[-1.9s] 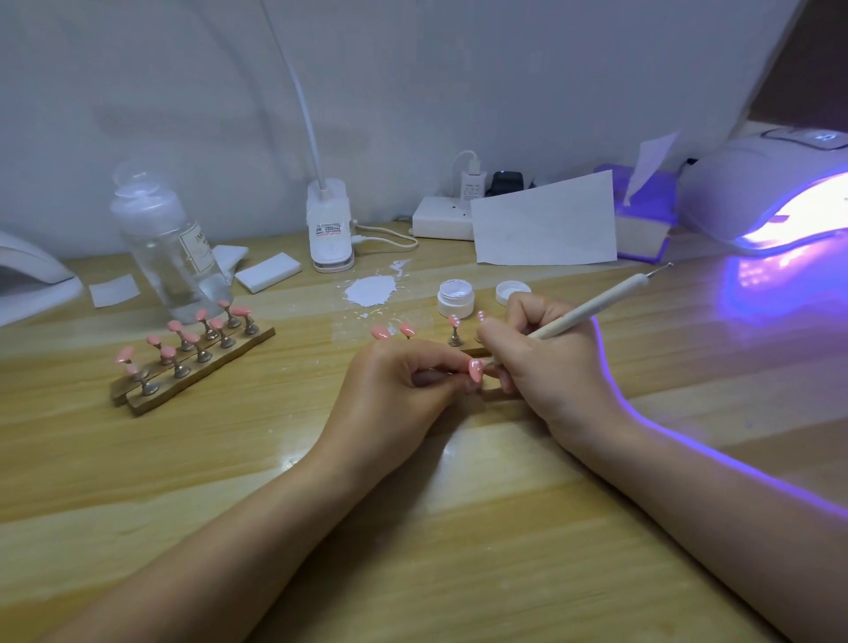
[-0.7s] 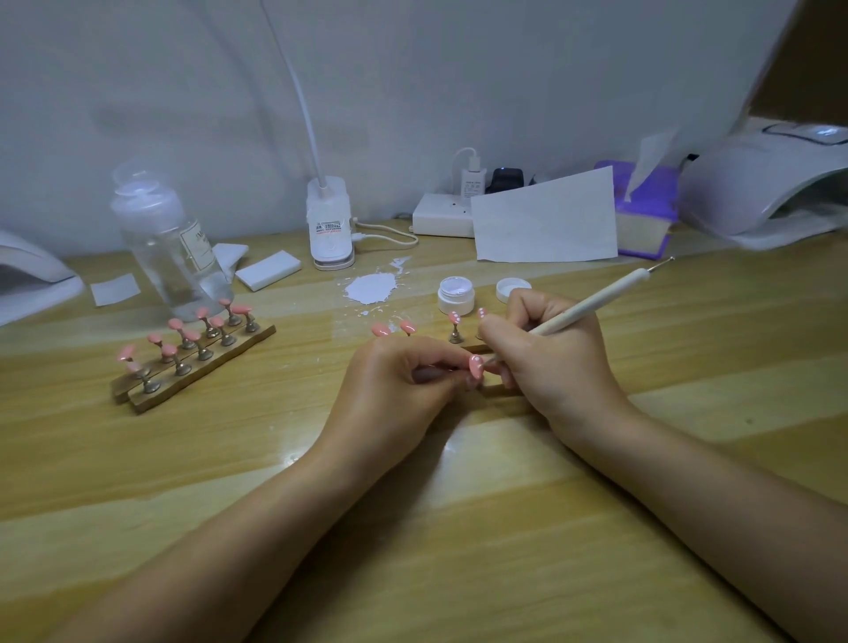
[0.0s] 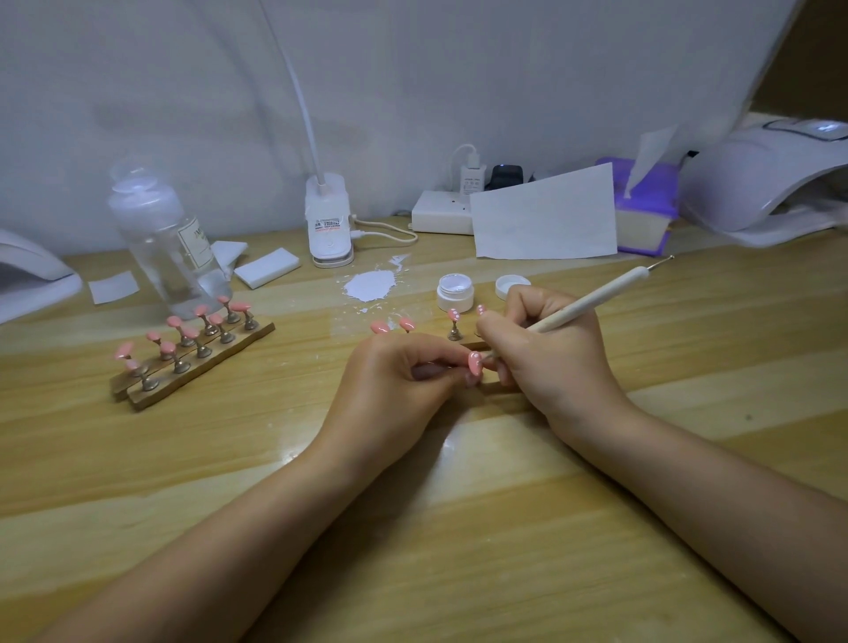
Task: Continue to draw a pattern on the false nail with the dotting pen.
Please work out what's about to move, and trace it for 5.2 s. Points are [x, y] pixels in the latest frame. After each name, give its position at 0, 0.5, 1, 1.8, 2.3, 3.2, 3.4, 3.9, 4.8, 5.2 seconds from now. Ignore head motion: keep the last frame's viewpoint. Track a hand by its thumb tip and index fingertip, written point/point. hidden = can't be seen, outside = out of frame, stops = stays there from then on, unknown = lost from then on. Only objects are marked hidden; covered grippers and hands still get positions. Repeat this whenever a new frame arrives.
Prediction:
white dotting pen: [575, 309] [574, 309] [575, 308] [574, 309] [605, 307] [476, 223] [491, 206] [591, 319] [576, 315] [576, 314]
right hand: [465, 312]/[514, 339] [466, 312]/[516, 340] [466, 311]/[518, 340] [467, 313]/[519, 342] [489, 283]/[530, 326] [434, 244]/[463, 249] [445, 224]/[469, 237] [455, 296]/[517, 333] [466, 327]/[514, 341] [469, 331]/[512, 343]

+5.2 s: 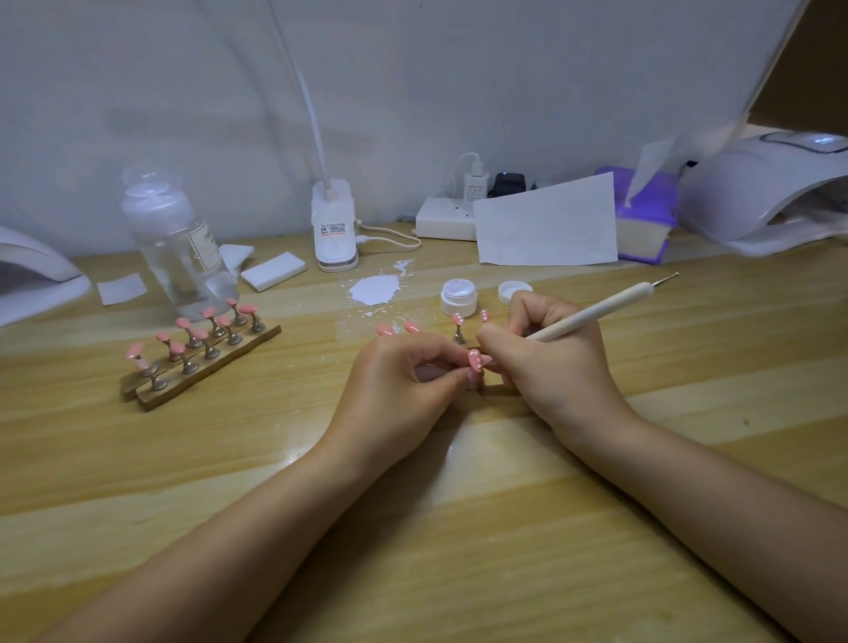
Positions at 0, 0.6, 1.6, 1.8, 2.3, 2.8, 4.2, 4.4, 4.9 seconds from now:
right hand: [473, 335]/[516, 347] [473, 332]/[516, 346] [472, 331]/[515, 347] [472, 315]/[520, 340] [469, 321]/[513, 339] [472, 323]/[512, 341] [474, 329]/[523, 338] [476, 336]/[521, 339] [477, 337]/[520, 340]

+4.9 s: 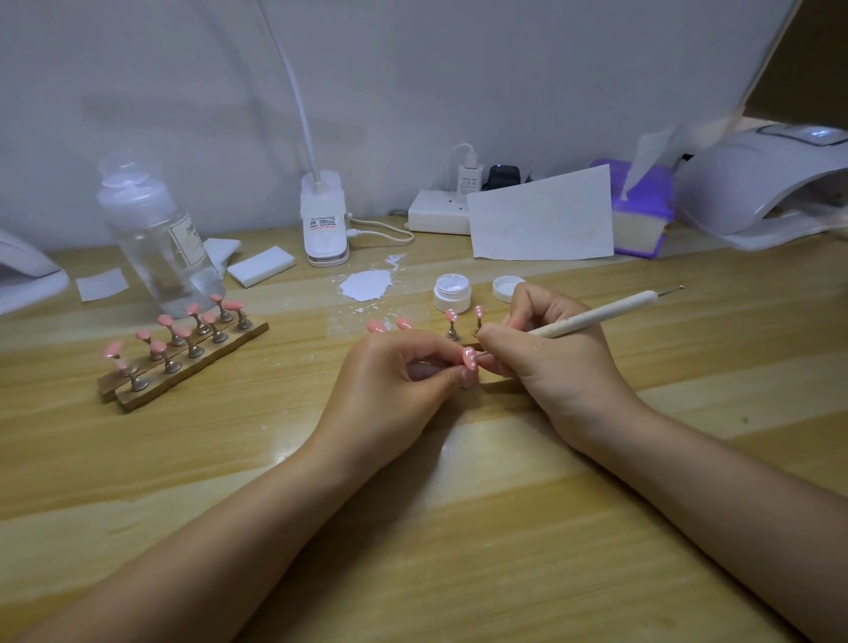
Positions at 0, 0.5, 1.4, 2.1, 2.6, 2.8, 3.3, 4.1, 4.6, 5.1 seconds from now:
white dotting pen: [578, 322] [578, 321] [578, 321] [578, 321] [584, 321] [618, 318] [616, 314] [606, 313] stops
pink false nail on metal peg: [469, 359] [469, 359] [470, 359] [470, 360] [469, 359] [474, 358] [429, 284] [437, 325] [426, 321] [426, 321]
left hand: [476, 373]/[487, 366] [475, 373]/[488, 366] [474, 374]/[490, 367] [474, 375]/[488, 368] [474, 371]/[487, 365] [482, 368]/[490, 365] [440, 293]/[434, 262] [443, 334]/[433, 296] [435, 340]/[414, 296] [414, 337]/[416, 345]
right hand: [471, 334]/[516, 336] [470, 332]/[514, 337] [471, 333]/[518, 340] [472, 331]/[517, 338] [477, 323]/[523, 334] [504, 297]/[550, 324] [508, 289]/[553, 311] [496, 294]/[536, 328] [499, 295]/[540, 319] [497, 296]/[537, 319]

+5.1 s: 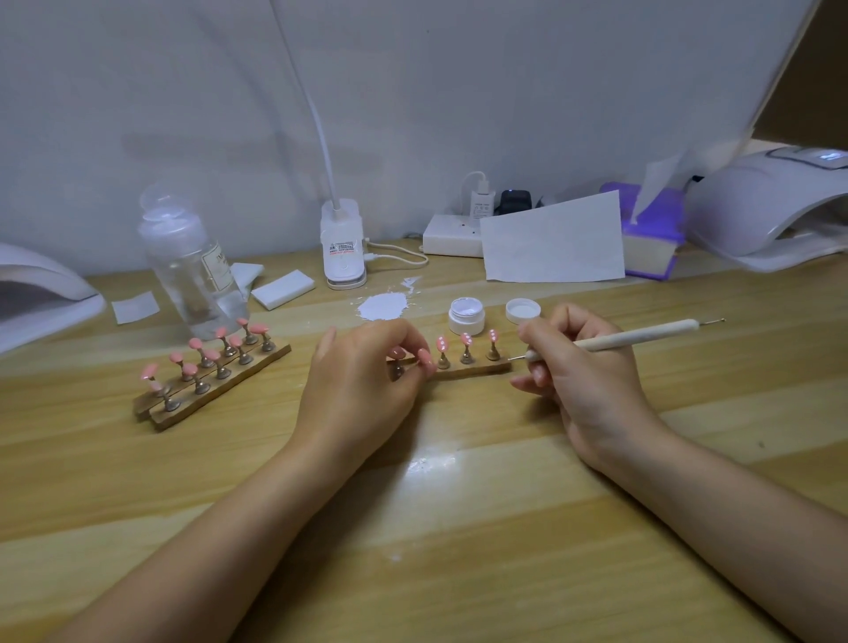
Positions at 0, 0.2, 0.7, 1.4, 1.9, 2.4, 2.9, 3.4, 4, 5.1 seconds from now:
white dotting pen: [615, 339] [614, 315] [617, 305] [494, 252] [488, 253] [493, 253] [592, 300] [583, 334] stops
pink false nail on metal peg: [425, 359] [440, 349] [489, 385] [487, 386] stops
left hand: [430, 360]/[433, 369] [436, 342]/[431, 346] [486, 396]/[501, 394] [479, 392]/[495, 393] [481, 391]/[495, 389] [480, 387]/[488, 393] [480, 385]/[493, 393] [478, 389]/[498, 379] stops
right hand: [510, 321]/[550, 345] [514, 311]/[561, 341] [526, 266]/[539, 284] [460, 273]/[479, 278] [457, 275]/[471, 280] [460, 277]/[476, 284] [502, 256]/[508, 298] [477, 331]/[523, 358] [480, 342]/[519, 360] [480, 338]/[520, 360]

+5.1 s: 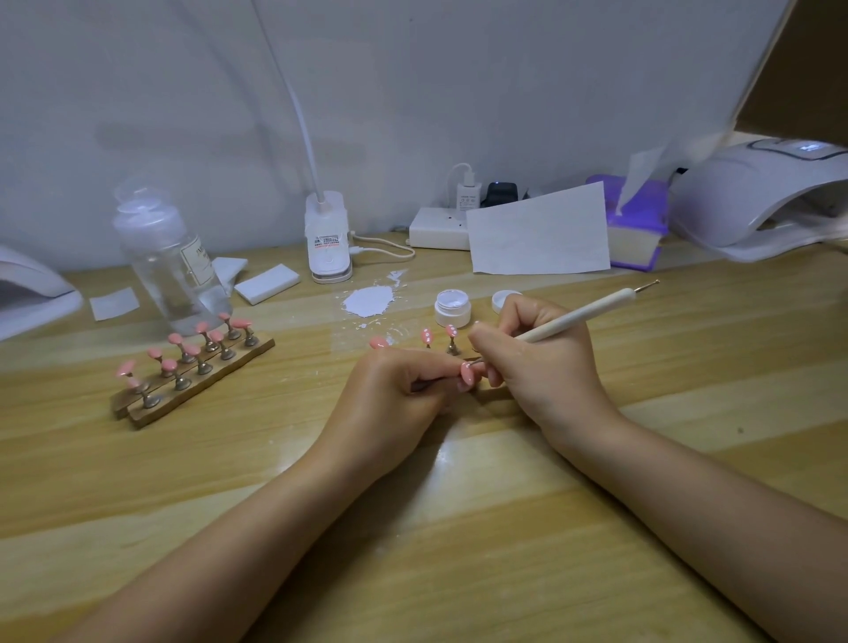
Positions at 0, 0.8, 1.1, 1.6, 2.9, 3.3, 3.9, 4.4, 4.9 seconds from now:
right hand: [464, 329]/[504, 350] [463, 331]/[503, 349] [465, 330]/[503, 349] [464, 330]/[504, 348] [472, 306]/[514, 336] [464, 329]/[506, 351] stops

